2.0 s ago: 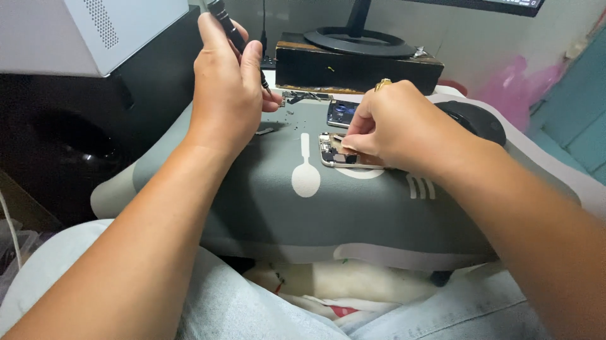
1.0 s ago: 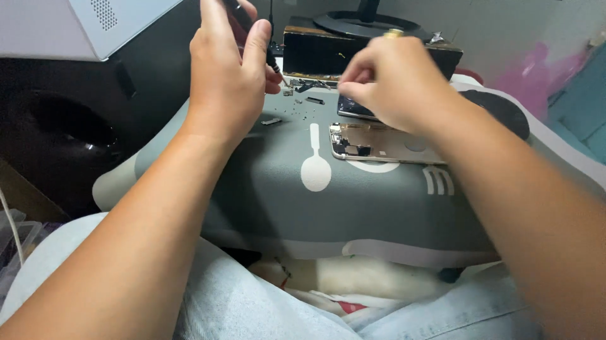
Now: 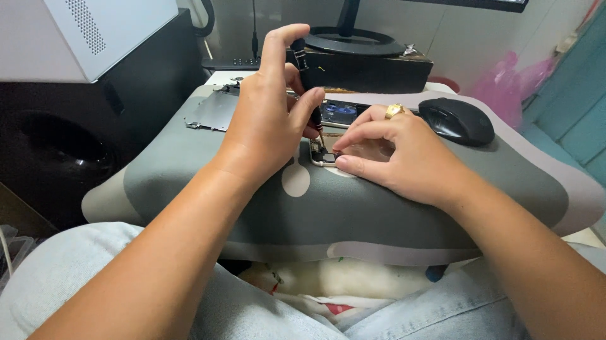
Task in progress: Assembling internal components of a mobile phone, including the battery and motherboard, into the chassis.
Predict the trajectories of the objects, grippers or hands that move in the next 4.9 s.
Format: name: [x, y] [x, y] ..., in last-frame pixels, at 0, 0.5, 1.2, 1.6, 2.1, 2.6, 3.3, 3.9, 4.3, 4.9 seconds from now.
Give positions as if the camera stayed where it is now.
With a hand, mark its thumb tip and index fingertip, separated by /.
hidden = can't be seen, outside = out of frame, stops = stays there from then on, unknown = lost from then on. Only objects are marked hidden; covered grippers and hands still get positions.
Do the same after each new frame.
black precision screwdriver: [310, 90] [329, 87] [325, 85] [323, 86] [295, 64] [245, 66] [319, 87] [330, 90] [344, 91] [347, 90]
left hand: [319, 92]/[309, 34] [330, 102]/[343, 34] [323, 97]/[339, 30] [327, 95]/[334, 30] [301, 79]/[285, 19] [251, 61]/[239, 56] [321, 93]/[312, 32] [332, 100]/[334, 42] [337, 111]/[358, 38] [344, 106]/[361, 37]
right hand: [339, 164]/[334, 156] [345, 151]/[339, 155] stops

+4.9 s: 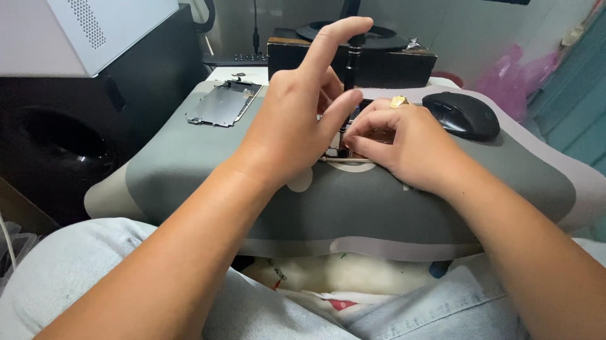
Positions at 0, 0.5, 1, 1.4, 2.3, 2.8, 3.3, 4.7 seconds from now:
black precision screwdriver: [349, 83] [345, 83] [342, 84] [343, 82] [244, 60] [266, 56] [266, 56] [257, 53]
left hand: [347, 99]/[364, 28] [336, 97]/[359, 26] [340, 99]/[353, 26] [341, 109]/[354, 27] [254, 67]/[243, 54] [282, 63]/[264, 41] [278, 65]/[261, 34] [268, 63]/[253, 35]
right hand: [349, 142]/[346, 152] [348, 143]/[345, 151] [348, 142]/[347, 150] [348, 142]/[346, 152] [351, 140]/[348, 158] [346, 165]/[347, 157] [345, 169]/[342, 158] [342, 151]/[329, 146]

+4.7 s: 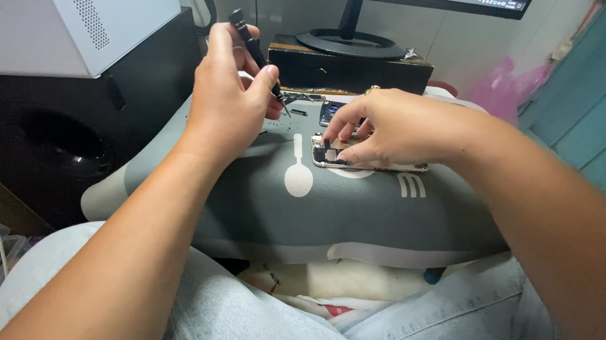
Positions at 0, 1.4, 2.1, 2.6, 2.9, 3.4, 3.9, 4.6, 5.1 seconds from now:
black precision screwdriver: [259, 59] [193, 36] [219, 41] [230, 51] [230, 49] [232, 51] [239, 51] [293, 82] [301, 88]
black phone speaker module: [331, 154] [298, 94] [296, 101] stops
left hand: [271, 68]/[256, 40] [198, 33]/[175, 19] [227, 45]/[210, 22] [239, 55]/[224, 31] [240, 54]/[225, 31] [242, 56]/[228, 31] [250, 58]/[236, 35] [300, 94]/[281, 28] [306, 101]/[296, 36]
right hand: [342, 157]/[328, 152] [300, 89]/[291, 85] [363, 142]/[359, 132] [350, 158]/[349, 164] [349, 141]/[350, 148] [347, 136]/[343, 144] [346, 127]/[334, 153] [334, 143]/[337, 127] [334, 143]/[337, 134]

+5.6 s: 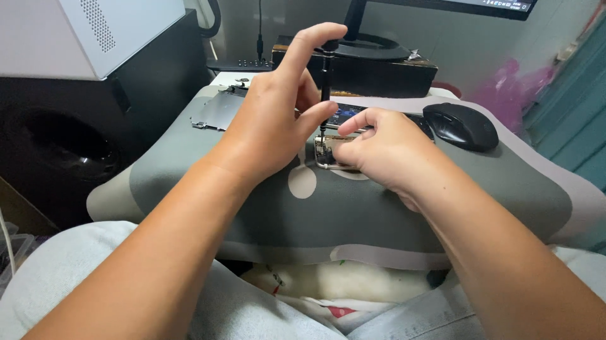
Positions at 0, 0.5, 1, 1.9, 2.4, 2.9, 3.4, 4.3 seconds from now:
black precision screwdriver: [326, 88] [324, 87] [318, 86] [249, 64] [248, 55] [248, 57] [249, 57] [228, 43]
black charging port flex cable: [327, 154] [327, 155] [327, 154] [332, 153] [333, 151] [332, 151] [334, 150] [361, 125]
left hand: [328, 111]/[342, 34] [320, 101]/[336, 29] [321, 106]/[327, 27] [258, 68]/[245, 61] [256, 59]/[246, 52] [256, 60]/[246, 55] [258, 62]/[248, 57] [235, 45]/[229, 41]
right hand: [338, 151]/[338, 137] [343, 156]/[340, 138] [344, 156]/[340, 137] [346, 142]/[345, 127] [351, 135]/[344, 125] [331, 135]/[323, 151] [320, 139]/[314, 131] [356, 111]/[347, 99]

